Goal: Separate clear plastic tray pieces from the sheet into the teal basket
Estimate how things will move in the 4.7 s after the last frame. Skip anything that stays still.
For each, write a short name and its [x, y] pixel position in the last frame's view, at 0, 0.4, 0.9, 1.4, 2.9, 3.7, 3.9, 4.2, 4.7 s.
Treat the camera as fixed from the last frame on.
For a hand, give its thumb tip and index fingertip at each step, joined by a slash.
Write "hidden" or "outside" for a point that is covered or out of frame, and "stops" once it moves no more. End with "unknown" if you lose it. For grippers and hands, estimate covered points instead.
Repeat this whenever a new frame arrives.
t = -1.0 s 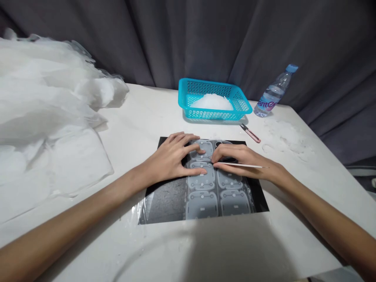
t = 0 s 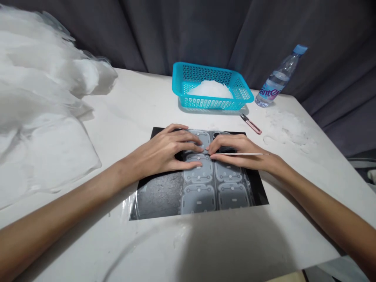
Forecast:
white craft knife: [236, 154] [235, 154] [236, 153] [252, 142] [205, 147] [217, 168] [225, 147] [219, 150] [215, 152]
clear plastic tray piece: [200, 141] [200, 141] [200, 141] [200, 141] [194, 135] [190, 141] [191, 141] [191, 140] [190, 136]
left hand: [202, 167]/[207, 152] [202, 167]/[206, 153] [202, 167]/[206, 153] [201, 166]/[205, 153] [199, 168]/[200, 124] [203, 138]/[203, 150] [204, 143]/[204, 145] [207, 144]/[206, 146] [208, 142]/[205, 148]
right hand: [214, 158]/[212, 159] [212, 158]/[210, 159] [212, 157]/[210, 158] [219, 147]/[219, 147] [205, 135]/[204, 137] [204, 150]/[207, 153] [213, 149]/[211, 146] [207, 152]/[206, 153] [206, 151]/[208, 153]

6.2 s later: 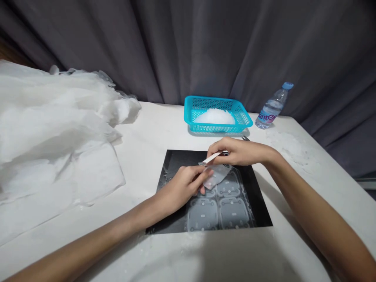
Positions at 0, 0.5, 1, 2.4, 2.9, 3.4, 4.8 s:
white craft knife: [211, 157] [209, 162] [218, 140] [228, 138] [218, 163] [231, 145] [309, 116]
clear plastic tray sheet: [217, 197] [217, 197] [216, 193] [217, 191] [217, 191] [217, 191] [208, 186]
clear plastic tray piece: [215, 174] [212, 171] [209, 167] [207, 165] [202, 170] [205, 169] hidden
left hand: [215, 171]/[210, 188] [202, 181]/[211, 182] [207, 172]/[205, 173] [203, 164]/[200, 168] [211, 164]/[208, 167] [206, 162]/[204, 160] [209, 197]/[200, 168]
right hand: [209, 163]/[213, 171] [212, 168]/[215, 168] [210, 144]/[211, 144] [217, 150]/[213, 146] [217, 166]/[213, 168] [218, 149]/[215, 150] [296, 112]/[302, 125]

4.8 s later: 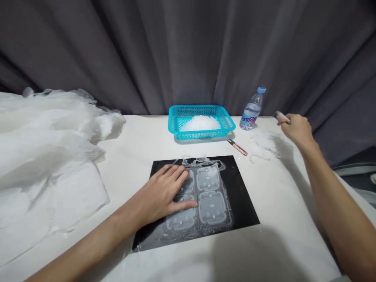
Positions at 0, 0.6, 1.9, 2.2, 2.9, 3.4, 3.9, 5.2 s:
white craft knife: [283, 118] [226, 168] [236, 188] [234, 190] [231, 193] [237, 190] [237, 193] [231, 163]
clear plastic tray sheet: [197, 194] [190, 198] stops
clear plastic tray piece: [208, 178] [208, 178] [208, 178] [208, 178] [208, 178] [208, 178] [208, 178] [192, 170]
left hand: [197, 206]/[189, 177] [205, 205]/[206, 177] [205, 205]/[207, 180] [206, 206]/[205, 178] [205, 206]/[205, 178] [205, 206]/[204, 178] [205, 195]/[205, 179] [192, 160]/[197, 180]
right hand: [272, 115]/[279, 126] [215, 168]/[215, 165] [215, 191]/[212, 191] [215, 194]/[210, 195] [216, 193]/[209, 197] [219, 193]/[215, 195] [219, 194]/[214, 196] [205, 168]/[200, 170]

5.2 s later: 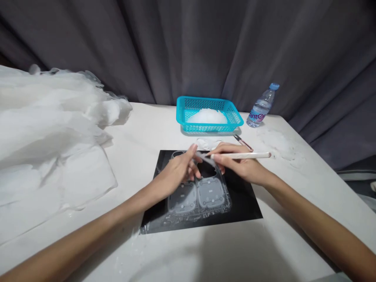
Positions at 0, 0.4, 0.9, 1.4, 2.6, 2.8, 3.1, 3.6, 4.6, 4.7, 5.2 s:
white craft knife: [241, 155] [234, 161] [226, 167] [222, 171] [222, 168] [219, 169] [223, 167] [218, 172] [244, 177] stops
clear plastic tray piece: [204, 158] [199, 168] [200, 170] [198, 170] [202, 181] [206, 177] [206, 174] [209, 183] [203, 170] [204, 171] [206, 176]
left hand: [200, 150]/[202, 171] [206, 163]/[208, 166] [210, 167]/[209, 169] [210, 168]/[208, 166] [207, 173]/[204, 180] [202, 179]/[205, 185] [206, 177]/[202, 181] [208, 185]/[211, 187] [202, 171]/[205, 168] [202, 171]/[204, 167] [205, 165]/[200, 171]
right hand: [214, 158]/[208, 161] [228, 141]/[225, 156] [211, 167]/[212, 169] [211, 167]/[211, 170] [210, 169]/[210, 173] [211, 172]/[211, 174] [210, 170]/[211, 173] [210, 175]/[214, 174] [217, 173]/[218, 170] [218, 172]/[220, 171] [215, 169]/[214, 166]

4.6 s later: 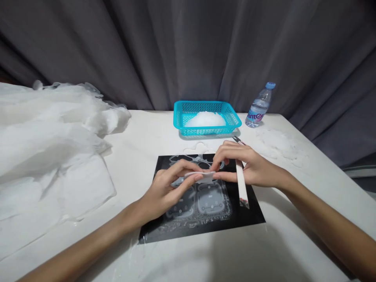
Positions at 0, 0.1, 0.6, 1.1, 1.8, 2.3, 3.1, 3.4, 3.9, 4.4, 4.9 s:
white craft knife: [241, 182] [242, 183] [240, 181] [236, 165] [220, 171] [223, 164] [216, 114] [211, 113] [212, 187] [211, 190] [209, 191]
clear plastic tray piece: [200, 176] [201, 177] [203, 182] [201, 176] [196, 175] [203, 159] [205, 118] hidden hidden hidden hidden
left hand: [199, 177]/[202, 173] [199, 177]/[201, 173] [202, 171]/[197, 177] [206, 170]/[199, 165] [198, 169]/[192, 166] [185, 185]/[184, 168] [179, 206]/[187, 178] [178, 207]/[187, 177] [182, 210]/[187, 179] stops
right hand: [214, 179]/[215, 176] [214, 177]/[216, 176] [212, 174]/[211, 172] [211, 166]/[205, 160] [205, 165]/[205, 168] [211, 151]/[209, 152] [211, 113]/[208, 114] [210, 108]/[207, 114] [190, 193]/[191, 194] [190, 194]/[187, 194] [189, 194]/[184, 195]

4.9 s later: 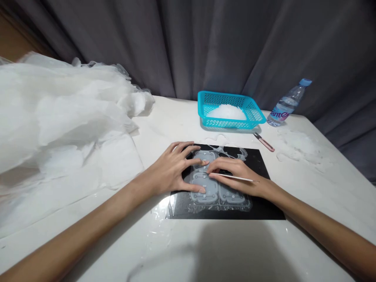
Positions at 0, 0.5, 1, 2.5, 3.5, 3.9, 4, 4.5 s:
white craft knife: [233, 177] [240, 177] [238, 178] [255, 150] [237, 171] [223, 172] [228, 172] [221, 165]
clear plastic tray piece: [204, 161] [204, 161] [204, 161] [199, 165] [200, 173] [202, 178] [200, 178] [202, 184]
left hand: [205, 194]/[205, 164] [205, 193]/[206, 163] [204, 194]/[207, 164] [209, 161]/[208, 163] [214, 171]/[210, 168] [217, 174]/[211, 171] [217, 174]/[209, 171] [210, 170]/[206, 181]
right hand: [213, 177]/[207, 177] [221, 176]/[214, 179] [219, 179]/[213, 180] [227, 142]/[212, 155] [216, 173]/[216, 172] [215, 167]/[213, 169] [216, 170]/[213, 170] [206, 167]/[208, 169]

